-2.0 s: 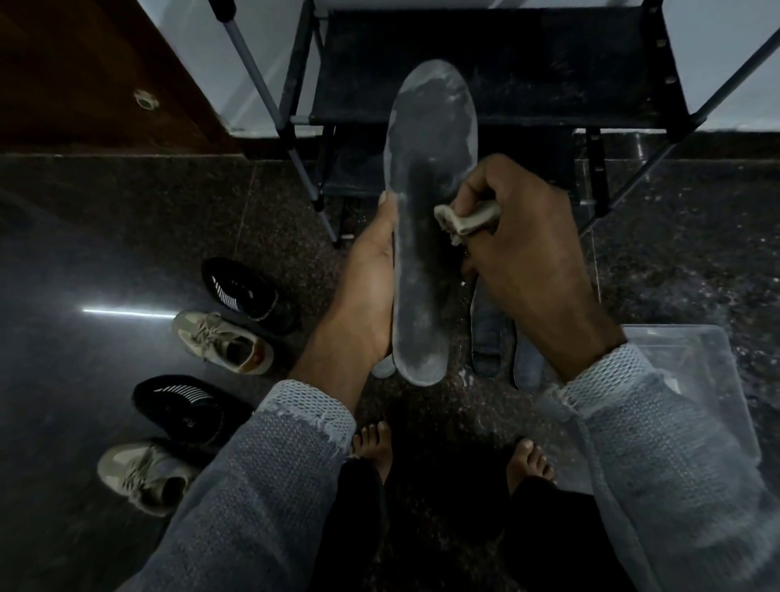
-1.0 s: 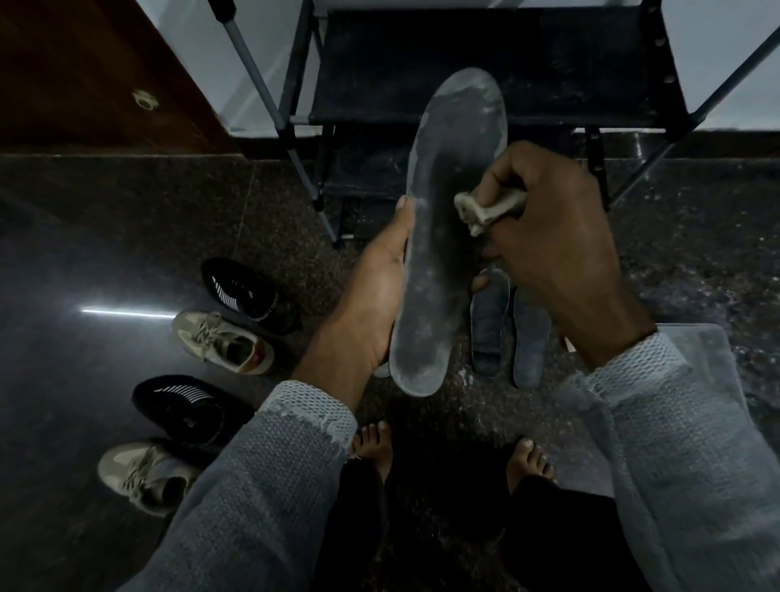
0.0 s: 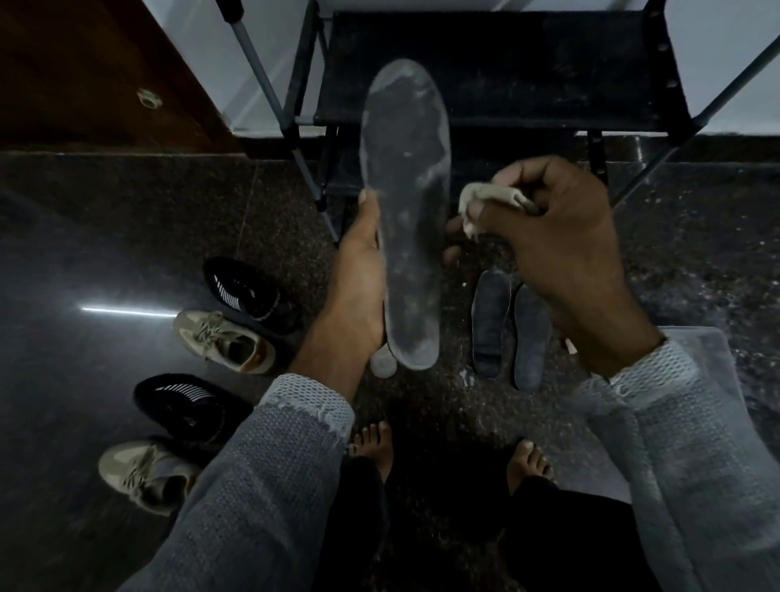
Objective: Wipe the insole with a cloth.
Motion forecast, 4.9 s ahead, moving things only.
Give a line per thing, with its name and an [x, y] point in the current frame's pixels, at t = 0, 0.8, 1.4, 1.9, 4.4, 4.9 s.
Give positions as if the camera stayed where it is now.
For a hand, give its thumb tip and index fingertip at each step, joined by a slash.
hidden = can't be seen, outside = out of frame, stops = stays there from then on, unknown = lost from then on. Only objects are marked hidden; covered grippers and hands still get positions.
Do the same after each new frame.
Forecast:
dark grey insole with pale patches: [411, 214] [435, 218] [447, 246] [439, 292] [440, 307] [440, 307]
small folded whitish cloth: [487, 201] [484, 236] [485, 264] [463, 307] [442, 329] [425, 337]
left hand: [382, 193]/[438, 215] [409, 211]/[429, 228] [425, 267]/[433, 271] [423, 307]/[428, 315] [385, 430]/[374, 427] [382, 430]/[374, 424]
right hand: [473, 202]/[490, 186] [468, 240]/[471, 232] [471, 266]/[477, 260] [454, 308]/[456, 306] [439, 329]/[436, 326] [422, 335]/[420, 331]

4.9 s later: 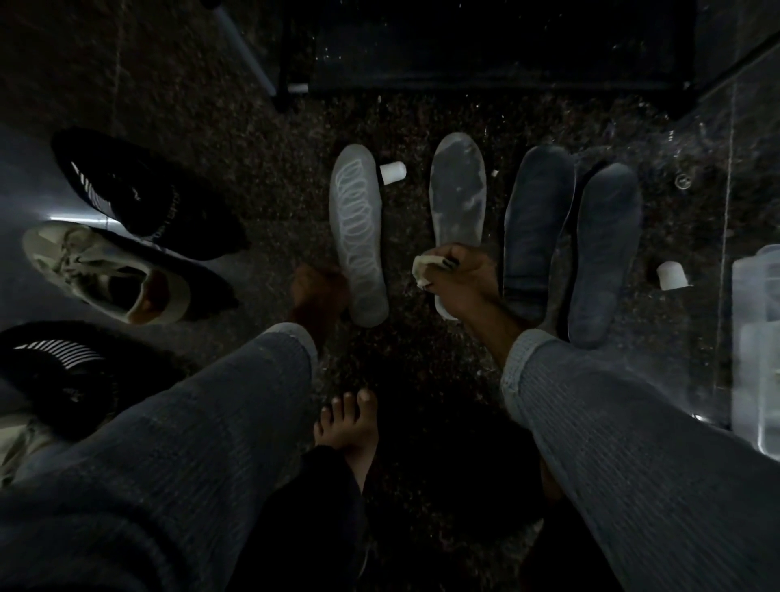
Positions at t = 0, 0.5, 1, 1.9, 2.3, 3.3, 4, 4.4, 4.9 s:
light grey insole with white loops: [360, 234] [353, 205] [302, 28] hidden hidden hidden hidden hidden hidden
small folded whitish cloth: [428, 267] [393, 238] [327, 95] hidden hidden hidden hidden hidden hidden
left hand: [362, 400]/[352, 387] [354, 395]/[350, 379] [259, 159]/[266, 169] unknown
right hand: [422, 263]/[419, 258] [386, 237]/[388, 230] [302, 100]/[315, 90] unknown

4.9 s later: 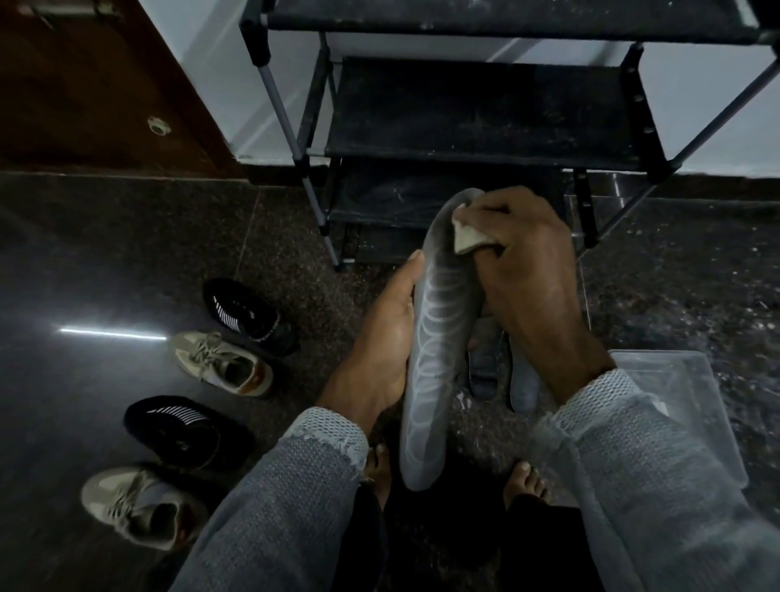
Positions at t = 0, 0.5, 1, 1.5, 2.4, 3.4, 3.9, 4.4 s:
light grey insole with white loops: [438, 336] [436, 333] [433, 329] [435, 330] [437, 334] [415, 320] [413, 326] [412, 327]
small folded whitish cloth: [470, 237] [462, 246] [463, 250] [477, 240] [482, 234] [423, 286] [412, 291] [410, 297]
left hand: [430, 252]/[478, 268] [418, 250]/[466, 262] [410, 249]/[460, 258] [413, 247]/[469, 264] [419, 255]/[475, 268] [389, 244]/[436, 256] stops
right hand: [473, 230]/[459, 215] [464, 242]/[447, 226] [465, 238]/[451, 227] [482, 232]/[467, 215] [483, 224]/[474, 209] [424, 279]/[411, 269] [410, 283]/[396, 267] [404, 289]/[391, 274]

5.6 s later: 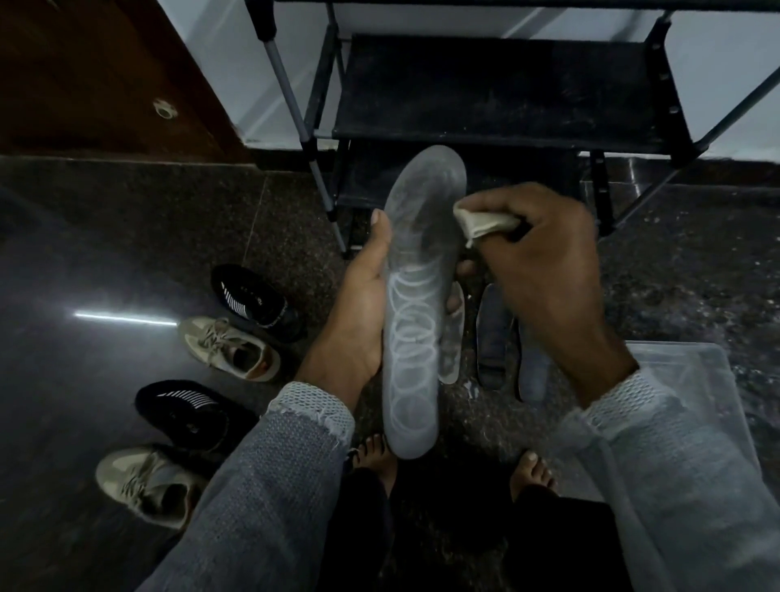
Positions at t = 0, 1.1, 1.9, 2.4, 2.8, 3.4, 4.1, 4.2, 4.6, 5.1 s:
light grey insole with white loops: [417, 300] [420, 303] [411, 307] [416, 304] [440, 313] [420, 307] [411, 287] [405, 289] [405, 286] [392, 278]
small folded whitish cloth: [481, 223] [442, 260] [413, 281] [419, 268] [453, 227] [441, 268] [441, 259] [434, 271] [437, 266] [405, 290]
left hand: [384, 213]/[461, 234] [386, 220]/[450, 241] [377, 219]/[442, 241] [384, 223]/[447, 236] [414, 229]/[472, 240] [384, 225]/[449, 241] [362, 215]/[433, 228] [360, 215]/[431, 231] [355, 213]/[437, 229] [343, 214]/[419, 229]
right hand: [478, 227]/[461, 199] [443, 261]/[426, 246] [410, 277]/[394, 258] [421, 264]/[403, 245] [454, 224]/[441, 199] [448, 263]/[421, 252] [439, 258]/[421, 245] [430, 269]/[411, 259] [434, 268]/[416, 255] [403, 290]/[384, 277]

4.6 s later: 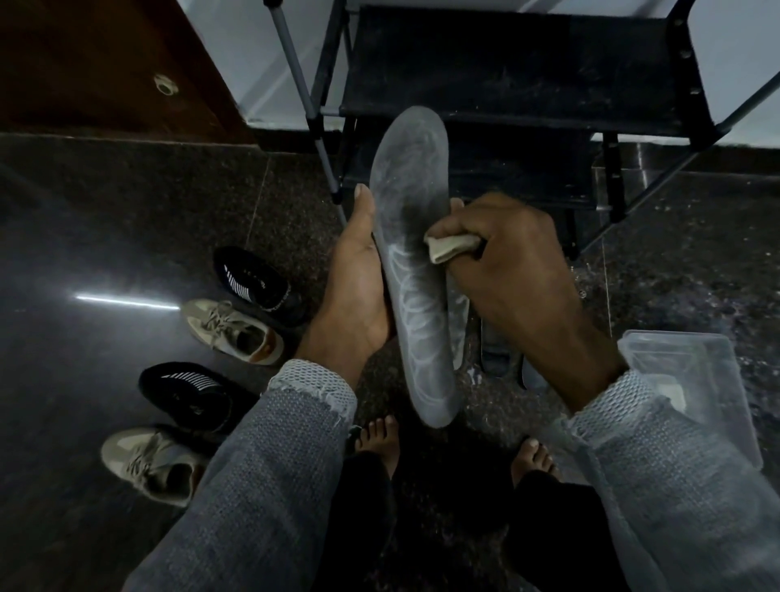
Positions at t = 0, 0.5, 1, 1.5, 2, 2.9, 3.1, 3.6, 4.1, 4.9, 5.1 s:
light grey insole with white loops: [416, 266] [402, 258] [403, 258] [405, 261] [400, 256] [400, 261] [398, 258] [418, 237] [418, 244] [418, 251] [423, 252]
small folded whitish cloth: [450, 247] [416, 270] [413, 289] [414, 288] [406, 286] [449, 252] [442, 257] [454, 227] [443, 235] [434, 240] [441, 233]
left hand: [366, 189]/[451, 208] [353, 191]/[431, 208] [360, 194]/[427, 210] [364, 192]/[429, 210] [361, 192]/[425, 210] [346, 185]/[429, 195] [349, 182]/[429, 194] [388, 191]/[457, 214] [388, 198]/[450, 219] [391, 196]/[454, 214] [397, 198]/[459, 217]
right hand: [446, 248]/[428, 234] [414, 270]/[395, 256] [411, 286]/[384, 272] [408, 287]/[386, 272] [400, 284]/[378, 270] [433, 258]/[428, 246] [423, 264]/[418, 253] [447, 229]/[438, 212] [441, 240]/[423, 225] [428, 243]/[411, 235] [435, 240]/[417, 230]

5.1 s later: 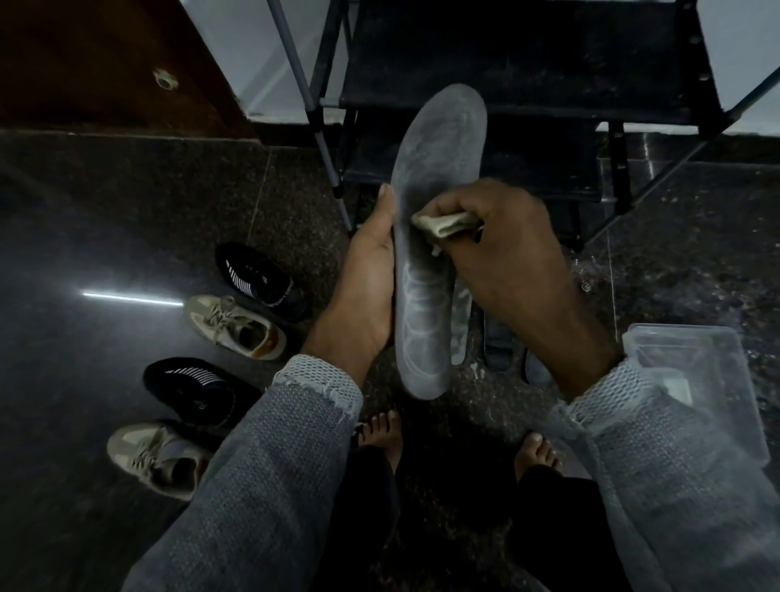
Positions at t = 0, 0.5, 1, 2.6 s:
light grey insole with white loops: [423, 244] [404, 231] [400, 229] [402, 223]
small folded whitish cloth: [441, 225] [412, 275] [404, 287] [433, 241]
left hand: [396, 189]/[460, 208] [367, 189]/[436, 208] [360, 182]/[430, 200] [363, 188]/[439, 201]
right hand: [436, 231]/[417, 221] [398, 280]/[382, 271] [386, 293]/[374, 288] [431, 249]/[412, 241]

